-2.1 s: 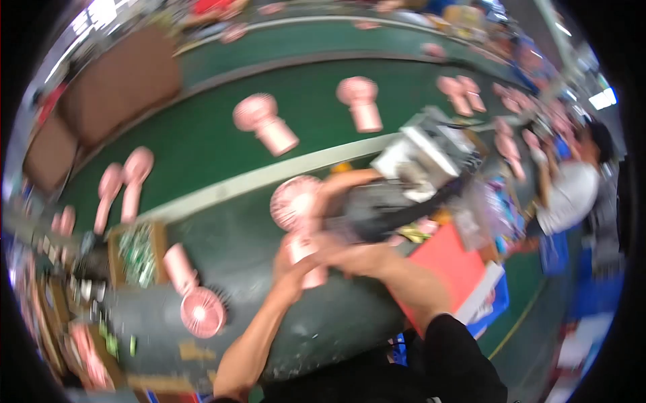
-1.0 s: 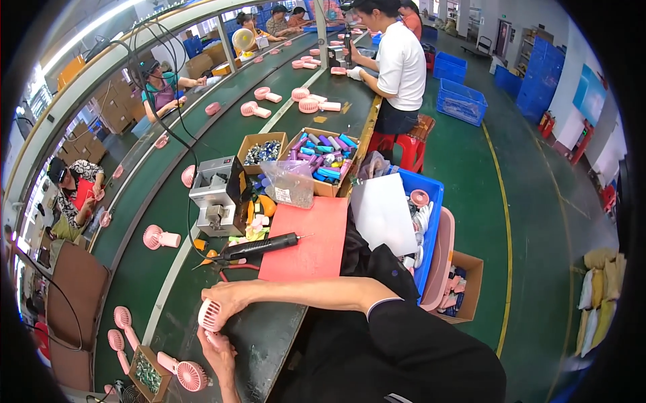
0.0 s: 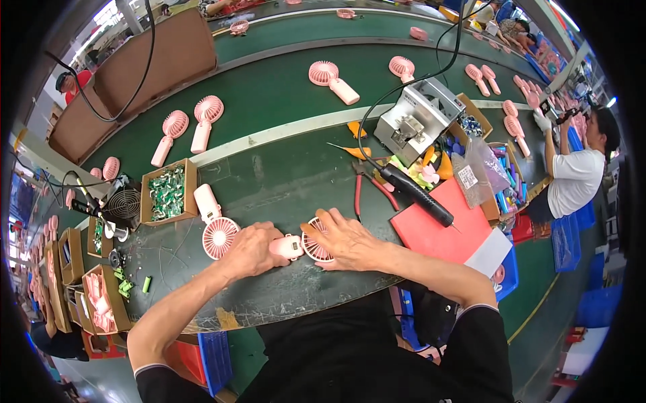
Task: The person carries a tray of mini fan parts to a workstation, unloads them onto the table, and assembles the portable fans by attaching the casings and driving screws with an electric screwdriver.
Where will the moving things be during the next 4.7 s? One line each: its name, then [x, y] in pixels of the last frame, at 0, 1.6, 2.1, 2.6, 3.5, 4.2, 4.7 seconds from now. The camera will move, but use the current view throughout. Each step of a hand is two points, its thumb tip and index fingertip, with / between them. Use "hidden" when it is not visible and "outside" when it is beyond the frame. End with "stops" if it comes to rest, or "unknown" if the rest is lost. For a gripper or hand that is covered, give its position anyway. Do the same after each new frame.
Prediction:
pink mini fan with handle: [310, 244] [303, 242] [301, 242] [306, 238] [299, 243] [287, 249] [287, 258]
pink fan handle cover: [286, 247] [250, 181] [243, 186] stops
left hand: [284, 265]/[281, 242] [259, 198]/[245, 178] [239, 265]/[236, 237] [280, 278]/[274, 245] [290, 263]/[289, 258] [289, 263]/[297, 266] [295, 276]/[301, 274]
right hand: [324, 262]/[306, 226] [325, 254]/[306, 216] [322, 257]/[301, 224] [321, 258]/[300, 225] [319, 254]/[289, 226] [314, 248]/[274, 237] [303, 248]/[272, 246]

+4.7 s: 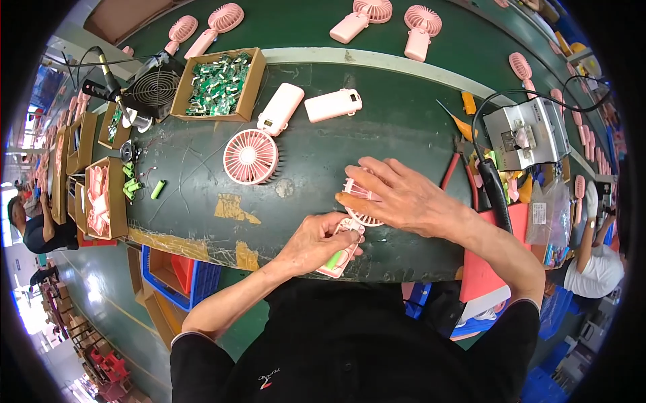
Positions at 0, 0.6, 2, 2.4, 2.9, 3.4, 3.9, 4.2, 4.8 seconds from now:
pink mini fan with handle: [355, 212] [364, 202] [369, 202] [367, 197] [369, 198] [377, 197] [376, 197] [376, 197] [365, 190]
left hand: [356, 236]/[360, 234] [358, 225]/[365, 227] [358, 226]/[361, 228] [361, 222]/[371, 223] [365, 222]/[371, 224] [382, 219]/[380, 225] [381, 220]/[381, 225] [381, 221]/[381, 226] [376, 215]/[377, 218]
right hand: [378, 207]/[347, 194] [374, 238]/[372, 223] [374, 237]/[377, 231] [375, 228]/[371, 226] [375, 226]/[370, 224] [380, 232]/[377, 225] [376, 232]/[375, 221] [375, 232]/[375, 221] [371, 239]/[373, 234]

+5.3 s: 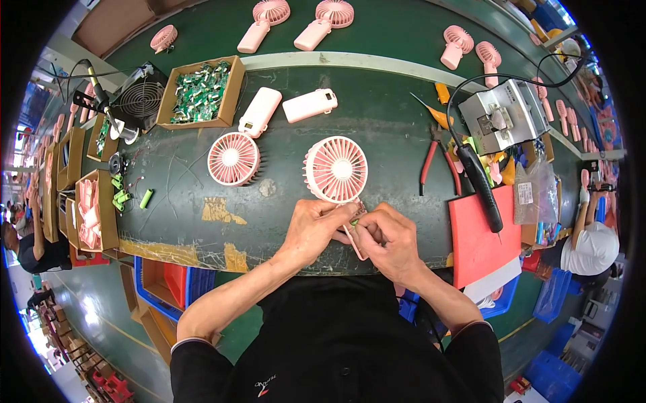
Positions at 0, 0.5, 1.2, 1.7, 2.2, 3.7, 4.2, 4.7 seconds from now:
pink mini fan with handle: [339, 184] [325, 187] [315, 192] [320, 195] [324, 196] [320, 188] stops
pink fan handle cover: [310, 105] [310, 105] [310, 105] [310, 105] [310, 105] [305, 112] [388, 134] [398, 192]
left hand: [354, 205]/[359, 213] [348, 210]/[356, 207] [338, 210]/[340, 199] [340, 214]/[345, 201] [340, 217]/[344, 212] [330, 204]/[339, 207] [337, 214]/[344, 214] [332, 213]/[339, 215]
right hand: [361, 228]/[363, 228] [358, 224]/[365, 217] [358, 222]/[363, 213] [359, 213]/[356, 210] [356, 220]/[360, 215] [318, 120]/[298, 100] [390, 147]/[390, 109] [401, 206]/[410, 175]

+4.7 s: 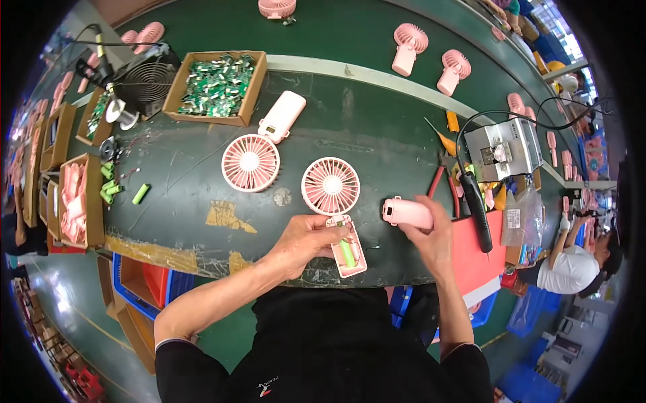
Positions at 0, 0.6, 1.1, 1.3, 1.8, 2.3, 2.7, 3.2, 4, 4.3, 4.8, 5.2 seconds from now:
pink mini fan with handle: [335, 201] [342, 203] [331, 195] [341, 195] [341, 191] [342, 191] [344, 188] [337, 190] [347, 188] [347, 188] [349, 176] [335, 169]
pink fan handle cover: [408, 213] [405, 239] [399, 238] [404, 237] [397, 232] [385, 230] [371, 225] [366, 226] [373, 225] [374, 227] [373, 217] [364, 203]
pink fan head with wired circuit board: [277, 7] [277, 7] [277, 7] [277, 7] [277, 7] [277, 7] [277, 7] [277, 7] [277, 7] [277, 7] [277, 7] [407, 23]
left hand: [346, 229]/[350, 230] [349, 224]/[350, 226] [344, 216]/[344, 216] [350, 216]/[349, 217] [353, 210]/[354, 212] [350, 198]/[362, 208] [348, 190]/[363, 204] [352, 206]/[355, 207] [363, 206]/[366, 209] [362, 206]/[363, 209] [360, 198]/[364, 201] [346, 187]/[352, 180]
right hand: [407, 225]/[419, 197] [393, 249]/[409, 228] [388, 245]/[404, 226] [390, 243]/[409, 225] [395, 244]/[393, 234] [379, 241]/[394, 222] [368, 236]/[383, 216] [360, 238]/[374, 224] [366, 240]/[383, 228] [366, 241]/[383, 230] [364, 234]/[384, 221] [405, 67]/[408, 51]

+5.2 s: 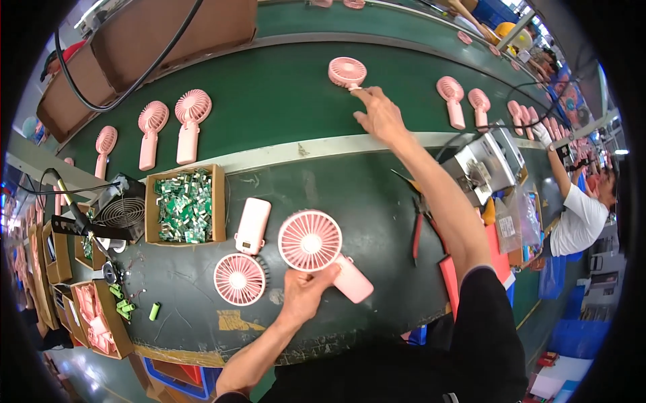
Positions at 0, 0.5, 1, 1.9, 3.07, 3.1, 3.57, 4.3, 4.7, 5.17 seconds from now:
pink mini fan with handle: [318, 251] [303, 245] [301, 295] [319, 265] [317, 281] [320, 278] [330, 276] [319, 268] stops
pink fan handle cover: [351, 279] [345, 276] [354, 319] [361, 291] [390, 259] [390, 259] [390, 259] [383, 281] [354, 295] [348, 291]
pink fan head with wired circuit board: [347, 73] [314, 156] [315, 175] stops
left hand: [332, 266]/[336, 256] [323, 264]/[329, 253] [327, 319]/[330, 288] [334, 273]/[343, 272] [342, 295]/[339, 284] [344, 296]/[342, 287] [342, 295]/[345, 291] [336, 282]/[342, 277] [318, 269]/[343, 273] [324, 267]/[342, 269]
right hand: [360, 114]/[359, 96] [341, 184]/[326, 176] [353, 348]/[350, 329] [368, 306]/[377, 283] [356, 304]/[358, 305] [358, 308]/[360, 307] [376, 304]/[378, 294] [385, 295]/[386, 272] [360, 304]/[364, 281] [355, 300]/[356, 281]

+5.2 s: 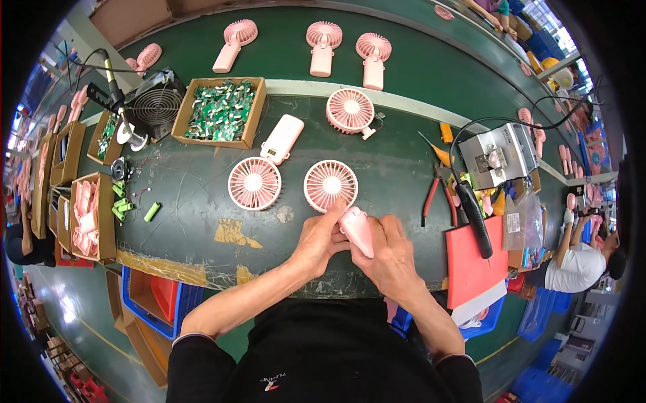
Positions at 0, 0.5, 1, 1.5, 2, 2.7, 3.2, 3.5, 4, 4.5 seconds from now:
black electric screwdriver: [475, 219] [475, 219] [475, 219] [475, 219] [475, 219] [475, 219] [475, 219] [475, 219] [475, 219] [466, 206]
pink mini fan with handle: [336, 198] [329, 196] [325, 192] [335, 184] [348, 193] [397, 200] [386, 200] [390, 200] [419, 169] [420, 148]
pink fan handle cover: [357, 232] [347, 227] [340, 221] [356, 227] [362, 244] [391, 244] [383, 243] [388, 244] [415, 205] [413, 181]
left hand: [340, 200]/[354, 213] [338, 209]/[341, 210] [331, 203]/[333, 204] [343, 206]/[347, 197] [348, 218]/[351, 214] [394, 243]/[393, 233] [386, 240]/[390, 234] [389, 240]/[390, 232] [423, 216]/[422, 207] [425, 192]/[422, 179]
right hand: [361, 244]/[368, 221] [351, 249]/[362, 230] [345, 248]/[354, 229] [355, 263]/[363, 245] [354, 281]/[345, 274] [372, 278]/[367, 266] [369, 277]/[365, 273] [375, 276]/[370, 265] [427, 243]/[443, 221] [464, 221]/[478, 198]

